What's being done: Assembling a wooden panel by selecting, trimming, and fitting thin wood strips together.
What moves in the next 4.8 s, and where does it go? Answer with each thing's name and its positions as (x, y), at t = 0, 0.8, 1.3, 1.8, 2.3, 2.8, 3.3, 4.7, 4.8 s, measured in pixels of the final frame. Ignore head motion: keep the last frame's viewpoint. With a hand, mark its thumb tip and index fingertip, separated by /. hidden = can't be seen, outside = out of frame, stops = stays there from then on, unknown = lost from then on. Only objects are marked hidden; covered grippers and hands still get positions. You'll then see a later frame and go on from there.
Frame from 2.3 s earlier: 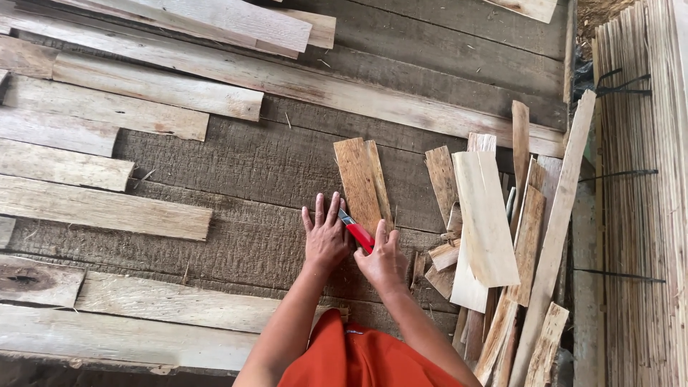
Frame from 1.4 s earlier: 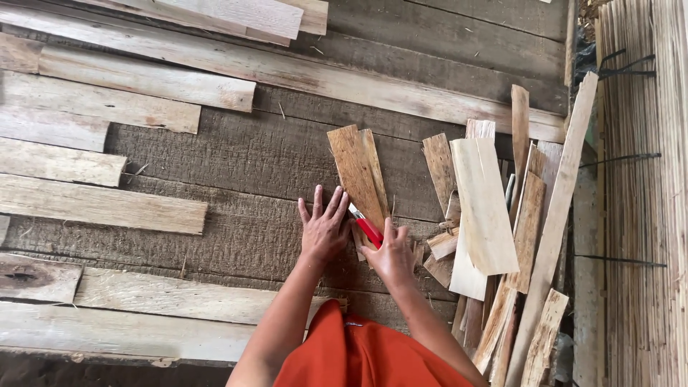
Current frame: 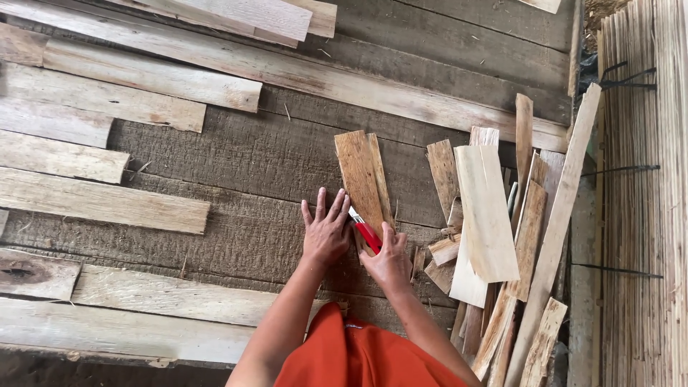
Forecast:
red utility knife: (365, 233) (409, 226) (411, 232) (376, 242) (373, 243) (413, 249) (402, 260) (374, 145) (374, 145)
orange-brown wood strip: (360, 185) (363, 202) (364, 202) (362, 194) (362, 194) (368, 203) stops
left hand: (353, 226)/(349, 198) (349, 223)/(345, 194) (359, 219)/(358, 183) (357, 229)/(348, 193) unknown
right hand: (364, 256)/(383, 226) (392, 237)/(404, 231) (392, 249)/(403, 245) (366, 262)/(388, 239) (364, 262)/(386, 239) (393, 262)/(409, 261) (388, 273)/(403, 272) (370, 170)/(374, 141) (371, 172)/(374, 142)

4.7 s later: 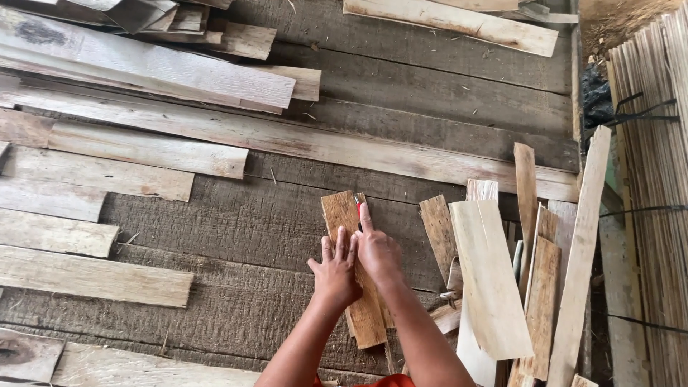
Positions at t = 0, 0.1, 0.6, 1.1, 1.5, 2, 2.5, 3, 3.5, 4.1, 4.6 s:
red utility knife: (359, 210) (359, 210) (359, 213) (362, 228) (367, 243) (371, 262) (375, 283) (380, 307) (388, 338) (408, 329) (362, 297)
orange-brown wood strip: (355, 270) (354, 270) (355, 267) (354, 268) (354, 267) (351, 267) (350, 265) (352, 265) (353, 264) (353, 264) (347, 246)
narrow yellowish wood offcut: hidden hidden hidden hidden hidden hidden hidden (370, 250) (370, 250) (372, 230) (416, 224)
left hand: (355, 289)/(354, 241) (354, 289)/(353, 241) (352, 280)/(353, 233) (354, 277)/(354, 233) (348, 277)/(353, 232) (351, 280)/(354, 233) (352, 284)/(355, 234) (360, 285)/(354, 236) (357, 288)/(355, 237) (353, 287)/(355, 237) (341, 277)/(341, 247)
right hand: (355, 237)/(359, 205) (357, 238)/(360, 206) (368, 248)/(367, 209) (375, 271)/(370, 226) (376, 285)/(375, 240) (385, 306)/(380, 257) (391, 327)/(385, 281) (400, 352)/(391, 304) outside/(400, 332) (411, 353)/(416, 345) (356, 323)/(377, 311)

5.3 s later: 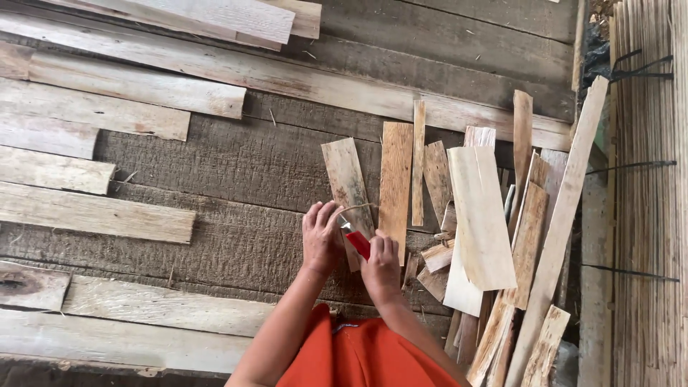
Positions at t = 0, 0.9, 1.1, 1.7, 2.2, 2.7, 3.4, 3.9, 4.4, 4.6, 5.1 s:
red utility knife: (357, 241) (397, 247) (394, 242) (421, 211) (420, 257) (514, 347) (458, 265) (494, 256) (423, 241) (386, 230) (414, 223)
pale wood strip with dark stain: (349, 199) (312, 181) (290, 180) stops
narrow yellowish wood offcut: (418, 163) (418, 163) (418, 163) (418, 158) (420, 181) (548, 309) (538, 330) stops
wide pale veneer piece: (482, 218) (482, 218) (482, 218) (482, 218) (482, 218) (482, 218) (484, 216) (493, 206) (354, 192) (345, 201) (359, 205)
thin curved wood sliver: (357, 206) (357, 206) (357, 206) (363, 191) (404, 212) hidden hidden hidden hidden hidden hidden
left hand: (337, 226)/(343, 210) (322, 207)/(313, 198) (331, 209)/(331, 180) (359, 219)/(368, 222) (401, 238)/(407, 246) (521, 357)/(512, 343) (457, 277)/(463, 268) (451, 261)/(453, 251) (351, 220)/(343, 203) (338, 230)/(324, 209) (349, 238)/(339, 214)
right hand: (355, 257)/(372, 247) (383, 245)/(377, 248) (373, 252)/(371, 256) (410, 224)/(428, 216) (399, 261)/(407, 259) (490, 340)/(496, 342) (450, 278)/(473, 277) (499, 268)/(501, 269) (403, 243)/(418, 248) (375, 244)/(400, 238) (403, 240)/(412, 234)

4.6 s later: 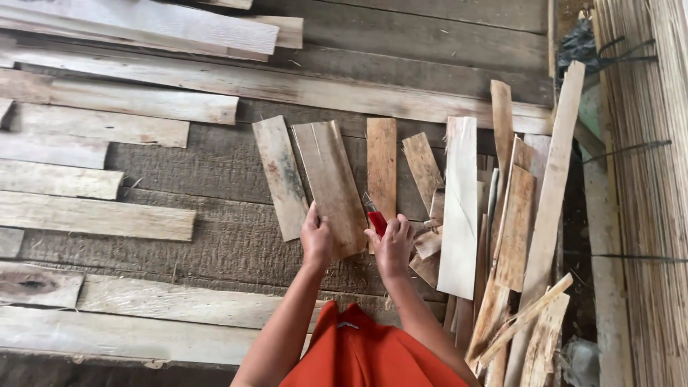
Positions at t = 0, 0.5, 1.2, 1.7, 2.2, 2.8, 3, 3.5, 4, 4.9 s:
red utility knife: (375, 219) (402, 210) (347, 222) (344, 227) (396, 202) (349, 229) (347, 230) (346, 234) (346, 234) (370, 229)
orange-brown wood strip: (382, 180) (388, 178) (348, 176) (345, 181) (395, 152) (346, 181) (344, 181) (343, 184) (343, 184) (343, 193)
wide pale veneer piece: (331, 190) (346, 196) (365, 173) (361, 174) (343, 189) (358, 171) stops
left hand: (326, 219)/(313, 200) (339, 227)/(329, 206) (339, 225)/(338, 198) (334, 228)/(336, 188) (321, 224)/(335, 192) (321, 217)/(328, 181) (323, 219)/(329, 179) (320, 219)/(331, 179) (325, 214)/(332, 179) (343, 203)/(334, 183)
right hand: (365, 233)/(389, 225) (392, 228)/(401, 222) (344, 235)/(362, 225) (346, 242)/(358, 231) (374, 211)/(392, 208) (343, 236)/(360, 227) (338, 235)/(358, 225) (343, 239)/(357, 230) (343, 239)/(358, 230) (362, 229)/(371, 229)

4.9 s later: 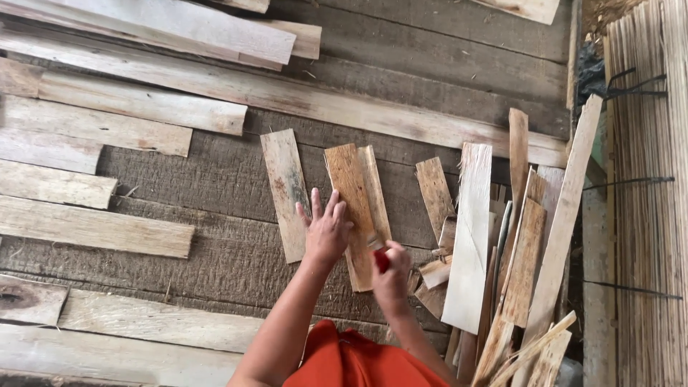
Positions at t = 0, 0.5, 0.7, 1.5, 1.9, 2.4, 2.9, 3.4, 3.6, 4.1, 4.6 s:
red utility knife: (380, 257) (398, 254) (404, 254) (429, 234) (379, 178) (367, 161) (364, 157) (364, 164) (366, 172) (370, 192) (373, 209)
left hand: (352, 227)/(345, 205) (358, 232)/(353, 201) (360, 232)/(354, 203) (358, 231)/(354, 193) (358, 229)/(356, 187) (359, 231)/(356, 185) (359, 233)/(355, 188) (356, 231)/(355, 187) (355, 229)/(355, 185) (359, 217)/(356, 179) (363, 226)/(357, 177)
right hand: (371, 256)/(380, 257) (385, 267)/(386, 259) (388, 265)/(390, 257) (413, 235)/(421, 227) (372, 199)/(385, 169) (361, 183)/(368, 154) (356, 180)/(364, 154) (358, 189)/(366, 166) (359, 196)/(367, 172) (368, 221)/(379, 186) (379, 243)/(385, 203)

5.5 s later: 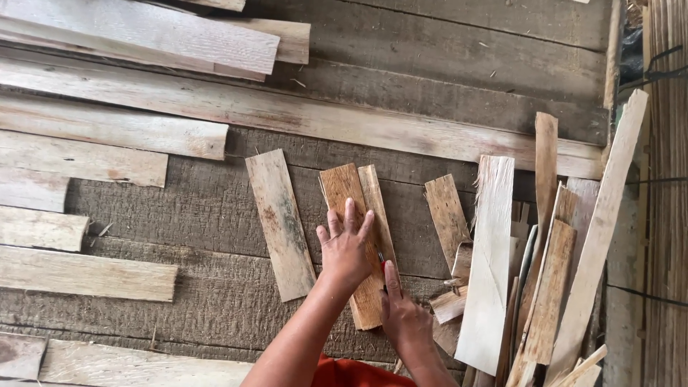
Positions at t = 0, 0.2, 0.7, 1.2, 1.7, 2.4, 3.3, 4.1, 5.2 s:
red utility knife: (383, 266) (385, 271) (387, 287) (391, 306) (394, 319) (419, 358) (408, 261) (382, 264) (411, 272)
left hand: (358, 261)/(371, 210) (351, 263)/(372, 210) (360, 261)/(372, 211) (365, 269)/(373, 212) (365, 266)/(371, 213) (353, 272)/(362, 238) (371, 293)/(362, 247) stops
right hand: (382, 294)/(394, 264) (382, 299)/(395, 268) (388, 315)/(398, 282) (388, 335)/(400, 301) (391, 351)/(405, 316) (418, 386)/(430, 348) (391, 282)/(399, 279) (390, 296)/(388, 255) (398, 292)/(414, 282)

